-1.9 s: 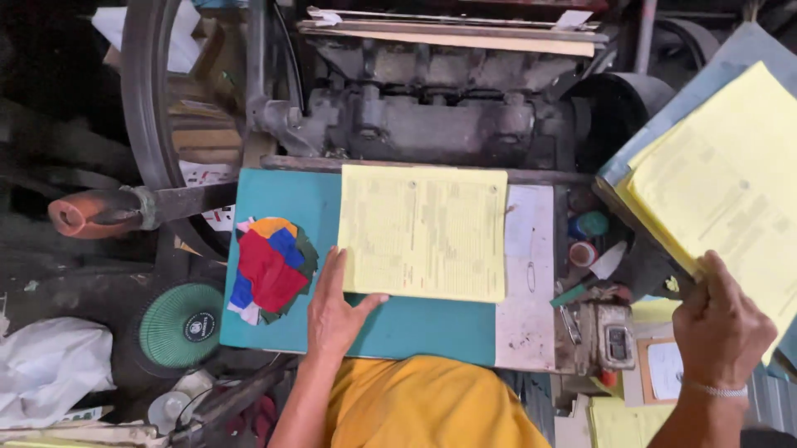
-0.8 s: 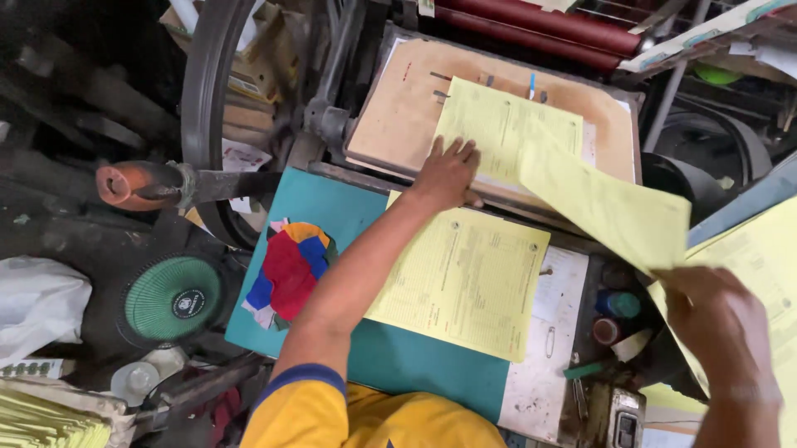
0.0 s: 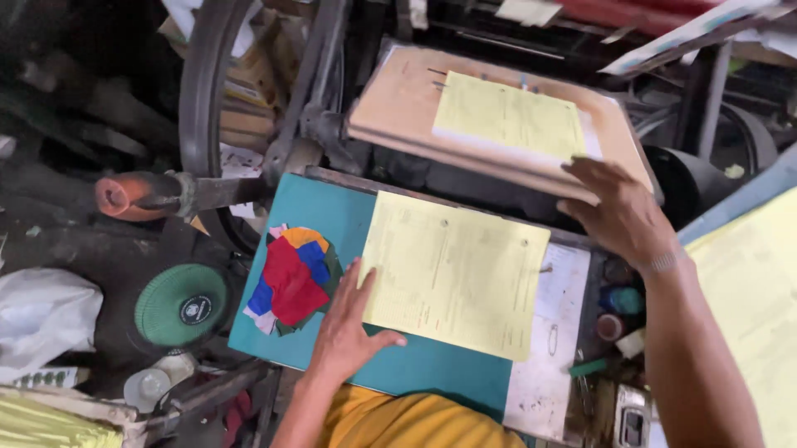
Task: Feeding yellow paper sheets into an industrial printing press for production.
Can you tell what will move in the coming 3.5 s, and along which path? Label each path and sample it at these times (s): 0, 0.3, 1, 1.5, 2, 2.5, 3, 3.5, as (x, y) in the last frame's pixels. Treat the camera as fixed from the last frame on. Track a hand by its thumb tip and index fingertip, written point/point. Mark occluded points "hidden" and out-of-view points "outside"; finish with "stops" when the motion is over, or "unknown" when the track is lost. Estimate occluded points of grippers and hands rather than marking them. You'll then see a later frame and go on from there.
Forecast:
yellow printed sheet: (511, 118) (516, 121) (530, 129) (539, 133) (452, 265) (464, 266) stops
yellow printed sheet: (753, 311) (767, 311) (688, 271) (640, 248) (521, 124) (542, 102) stops
yellow printed sheet: hidden hidden hidden hidden (773, 320) (773, 320) (755, 333) (746, 367)
left hand: (402, 342)/(370, 267) (402, 329)/(370, 259) (395, 302)/(372, 238) (507, 195)/(510, 137) (382, 295)/(393, 275) (403, 328)/(387, 261) unknown
right hand: (562, 205)/(569, 164) (649, 349)/(694, 320) unknown

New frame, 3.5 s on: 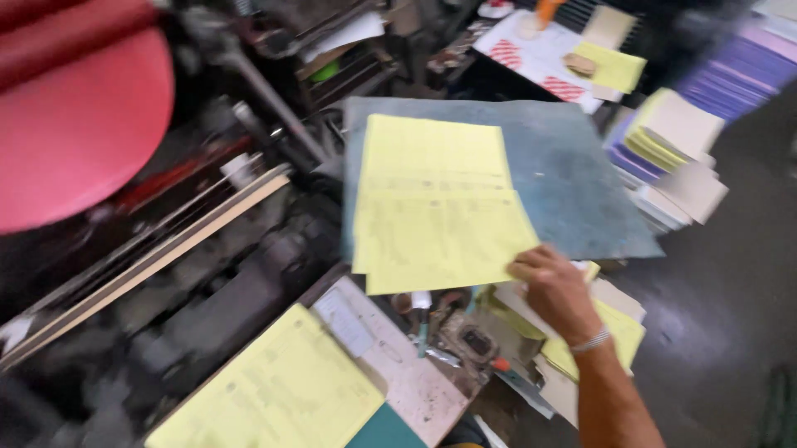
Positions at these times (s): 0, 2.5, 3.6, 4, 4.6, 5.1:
yellow printed sheet: (448, 240) hidden (239, 443) (263, 424) (248, 420) (248, 420)
yellow printed sheet: hidden (435, 231) (208, 275) (200, 275) (189, 275) (176, 275)
yellow printed sheet: hidden hidden (416, 216) (453, 201) (432, 188) (377, 240)
right hand: (517, 284)/(513, 270) (508, 279)/(490, 267) (272, 266)/(248, 255) (481, 277)/(489, 224) (499, 252)/(498, 245) (457, 250)/(446, 250)

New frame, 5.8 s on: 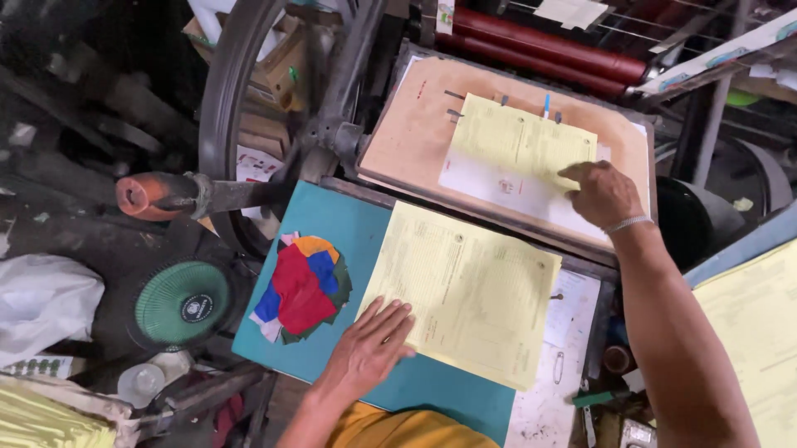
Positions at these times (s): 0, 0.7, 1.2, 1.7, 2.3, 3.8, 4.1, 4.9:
yellow printed sheet: (523, 147) hidden hidden (528, 150) (454, 271) (466, 296) (466, 296) hidden
yellow printed sheet: (756, 342) (756, 342) (764, 344) (704, 302) (530, 144) hidden (523, 152) (456, 296)
yellow printed sheet: hidden hidden hidden hidden (767, 328) (791, 394) (662, 283) (520, 146)
left hand: (407, 345)/(411, 315) (400, 347)/(373, 281) (396, 344)/(362, 273) (503, 226)/(505, 179) (383, 304)/(404, 286) (419, 283)/(407, 244) (507, 213)/(505, 161) (406, 354)/(401, 308)
right hand: (571, 193)/(566, 175) (588, 398)/(628, 366) outside (757, 362)/(746, 350) (590, 186)/(581, 178) outside (721, 360)/(705, 347) (550, 199)/(549, 176)

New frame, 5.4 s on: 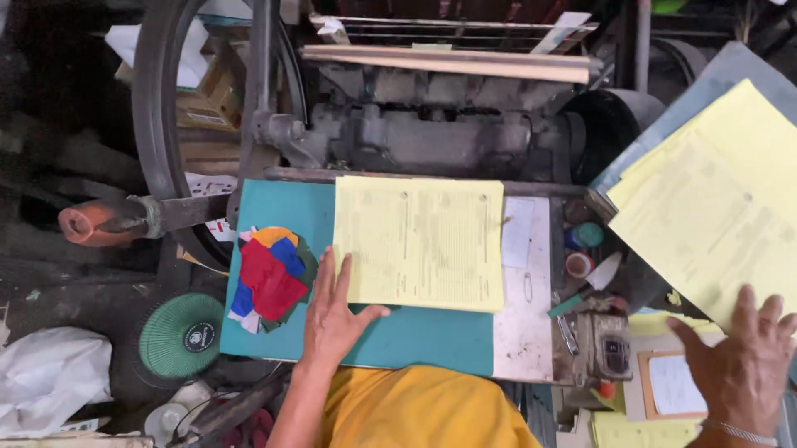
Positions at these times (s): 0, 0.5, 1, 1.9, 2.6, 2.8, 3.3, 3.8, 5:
yellow printed sheet: (452, 95) (452, 88) (452, 80) (408, 239) (421, 240) (421, 240) (421, 240) (421, 240) hidden
yellow printed sheet: (710, 230) (729, 233) (704, 258) (451, 97) hidden hidden hidden (443, 151) (441, 225)
yellow printed sheet: hidden hidden hidden (689, 212) (719, 215) (706, 225) (718, 260) (503, 123) hidden
yellow printed sheet: hidden hidden hidden hidden hidden hidden hidden (706, 221) (688, 212)
left hand: (386, 313)/(346, 253) (380, 303)/(342, 243) (405, 211)/(395, 182) (364, 306)/(359, 276) (378, 307)/(341, 238) (376, 301)/(334, 239) (392, 218)/(378, 187) (407, 175)/(407, 156) (376, 276)/(345, 235)
right hand: (679, 323)/(744, 294) (740, 357)/(740, 342) (746, 337)/(739, 328) (501, 122)/(490, 116) (713, 319)/(739, 313) (711, 322)/(736, 316) (739, 353)/(736, 338) (560, 159)/(545, 155) (740, 337)/(740, 326)

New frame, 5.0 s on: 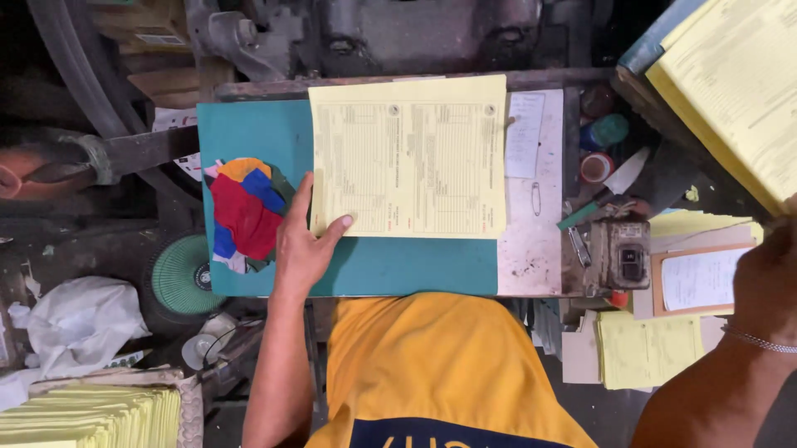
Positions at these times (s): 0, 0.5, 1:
yellow printed sheet: (741, 87) (681, 81) (607, 74)
left hand: (351, 219)/(309, 175) (344, 196)/(293, 144) (424, 59)/outside

